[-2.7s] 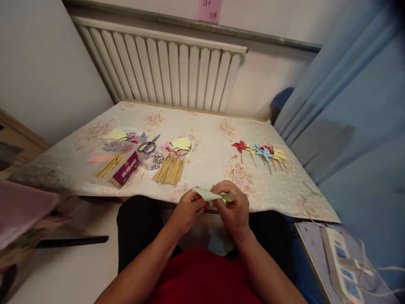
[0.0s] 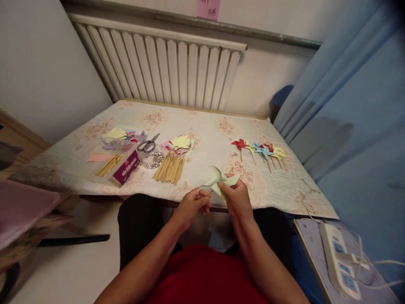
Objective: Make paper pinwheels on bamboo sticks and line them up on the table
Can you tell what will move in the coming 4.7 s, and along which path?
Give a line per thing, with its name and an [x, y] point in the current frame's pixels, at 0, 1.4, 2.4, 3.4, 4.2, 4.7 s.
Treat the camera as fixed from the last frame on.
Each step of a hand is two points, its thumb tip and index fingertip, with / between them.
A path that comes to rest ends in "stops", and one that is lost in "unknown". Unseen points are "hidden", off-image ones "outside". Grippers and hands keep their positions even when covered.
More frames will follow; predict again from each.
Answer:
pale green paper pinwheel on a bamboo stick: [218, 182] [210, 173] [208, 173] [206, 174] stops
right hand: [218, 182]/[221, 177] [224, 190]/[219, 183] [217, 191]/[212, 187] [212, 194]/[207, 191] stops

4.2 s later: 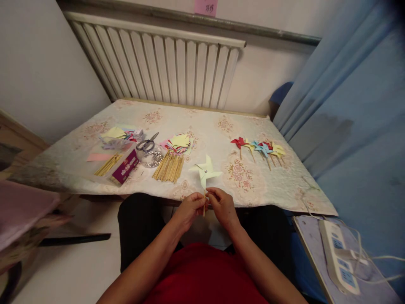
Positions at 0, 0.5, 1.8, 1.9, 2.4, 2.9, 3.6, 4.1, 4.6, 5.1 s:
pale green paper pinwheel on a bamboo stick: [205, 172] [204, 172] [230, 157] [236, 155] [255, 148] [255, 144] [254, 144] [251, 147] stops
left hand: [208, 199]/[204, 203] [207, 197]/[203, 201] [215, 180]/[213, 184] [211, 179]/[209, 183] [209, 180]/[209, 183] [210, 180]/[210, 182] [210, 180]/[209, 183] [210, 180]/[210, 183] [207, 180]/[209, 184] [205, 183]/[206, 186]
right hand: [210, 194]/[205, 190] [210, 195]/[206, 191] [231, 186]/[231, 188] [239, 183]/[238, 185] [259, 171]/[256, 173] [259, 164]/[257, 166] [259, 162]/[257, 164] [258, 162]/[257, 164] [257, 171]/[254, 171] [235, 179]/[235, 182]

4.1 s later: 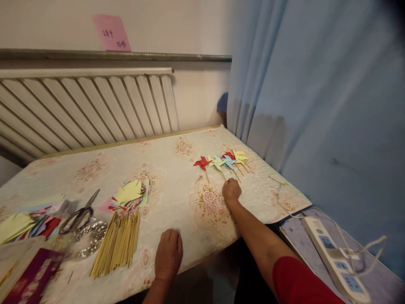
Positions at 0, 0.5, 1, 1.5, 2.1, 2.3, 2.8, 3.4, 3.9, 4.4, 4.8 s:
yellow paper square with diagonal cuts: [128, 192] [128, 192] [128, 192] [128, 192] [128, 192] [129, 195] [119, 203] [129, 233] stops
left hand: [179, 236]/[181, 240] [176, 239]/[180, 242] [174, 244]/[177, 248] [159, 244]/[159, 247] [154, 239]/[155, 242] [154, 239]/[156, 243] [148, 233]/[149, 230] [130, 228]/[143, 219] [140, 229]/[142, 220] [137, 227]/[141, 218] [136, 228]/[140, 219]
right hand: [228, 181]/[228, 182] [229, 194]/[228, 193] [210, 217]/[212, 219] [202, 212]/[205, 221] [142, 189]/[147, 196] [140, 193]/[146, 194] [136, 197]/[139, 199] [153, 227]/[157, 232] [154, 231]/[156, 236] [150, 236]/[151, 239] [150, 236]/[152, 238]

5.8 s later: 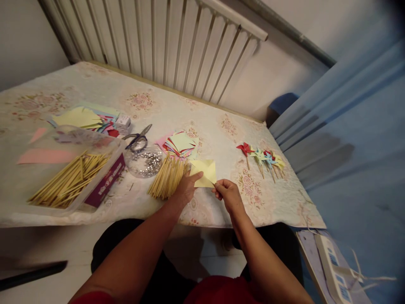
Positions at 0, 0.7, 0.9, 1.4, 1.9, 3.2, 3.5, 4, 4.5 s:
yellow paper square with diagonal cuts: [203, 173] [203, 173] [204, 174] [210, 179] [210, 180] [222, 178] [223, 178] [222, 179] [217, 181]
left hand: [204, 172]/[202, 166] [203, 172]/[202, 167] [205, 173]/[205, 169] [209, 179]/[211, 174] unknown
right hand: [215, 184]/[215, 188] [217, 181]/[215, 189] [219, 178]/[217, 187] [212, 180]/[211, 177] [211, 181]/[210, 178] [222, 178]/[222, 175] [223, 178]/[223, 174] [221, 180]/[220, 176] [216, 182]/[216, 178]

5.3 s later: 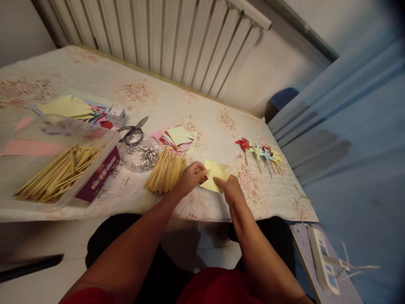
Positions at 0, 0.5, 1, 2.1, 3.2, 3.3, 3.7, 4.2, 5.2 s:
yellow paper square with diagonal cuts: [215, 177] [214, 177] [213, 178] [213, 177] [211, 177] [210, 177] [209, 176] [207, 172] [206, 172]
left hand: [209, 171]/[205, 172] [209, 175]/[205, 175] [208, 176]/[205, 176] [208, 174]/[203, 169] [210, 179]/[212, 173] stops
right hand: [214, 178]/[213, 174] [213, 179]/[212, 175] [212, 181]/[211, 175] [213, 177]/[213, 174] [213, 178]/[210, 175] [212, 178]/[210, 175] [215, 177]/[213, 177] [220, 185]/[220, 185] [215, 190]/[213, 184]

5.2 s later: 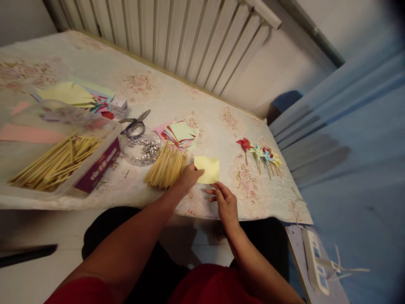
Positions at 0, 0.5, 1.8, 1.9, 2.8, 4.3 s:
yellow paper square with diagonal cuts: [207, 170] [209, 173] stops
left hand: [205, 171]/[208, 167] [204, 173]/[205, 172] [207, 178]/[209, 176] [207, 179]/[209, 177] [210, 180]/[212, 178] [209, 182]/[213, 179]

